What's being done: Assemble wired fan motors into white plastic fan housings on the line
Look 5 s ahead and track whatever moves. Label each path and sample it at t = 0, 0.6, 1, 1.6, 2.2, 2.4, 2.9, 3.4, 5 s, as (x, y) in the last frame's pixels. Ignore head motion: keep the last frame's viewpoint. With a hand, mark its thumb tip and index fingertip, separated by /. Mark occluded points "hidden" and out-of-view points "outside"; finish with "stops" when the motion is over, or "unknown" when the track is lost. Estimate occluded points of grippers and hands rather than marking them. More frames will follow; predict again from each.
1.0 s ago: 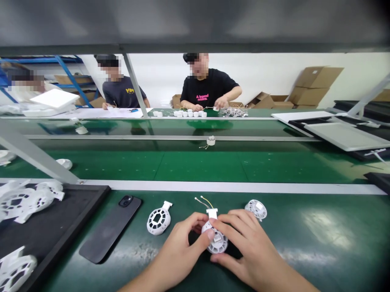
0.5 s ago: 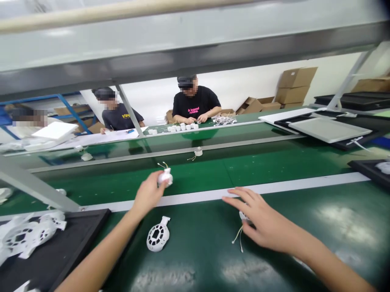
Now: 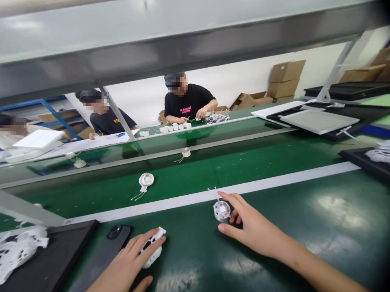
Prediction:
white plastic fan housing: (152, 249) (243, 205) (235, 205) (234, 203) (214, 222) (214, 222) (216, 222) (206, 222) (130, 189)
round wired fan motor: (222, 211) (211, 217) (215, 226) (213, 223) (210, 224) (210, 223) (213, 223) (202, 224) (130, 189)
left hand: (148, 260)/(161, 231) (214, 226)/(213, 201) (220, 239)/(223, 213) (220, 239)/(220, 215) (214, 237)/(210, 194) (212, 239)/(210, 195) (214, 224)/(216, 211) (211, 221)/(217, 209) (80, 228)/(80, 233)
right hand: (225, 222)/(221, 193) (240, 198)/(237, 191) (226, 216)/(223, 210) (231, 208)/(226, 192) (215, 234)/(212, 213) (215, 233)/(213, 213) (217, 233)/(214, 214) (217, 225)/(209, 209) (218, 244)/(205, 226)

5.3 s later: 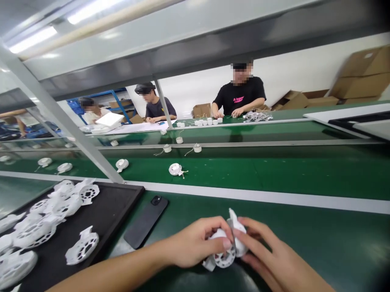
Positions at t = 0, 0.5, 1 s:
white plastic fan housing: (222, 250) (201, 215) (201, 215)
white plastic fan housing: (238, 235) (239, 217) (239, 216)
left hand: (234, 245)/(231, 244) (175, 145)/(173, 139) (203, 151)/(201, 148)
right hand: (246, 254)/(230, 231) (237, 228)/(228, 209) (235, 225)/(230, 203)

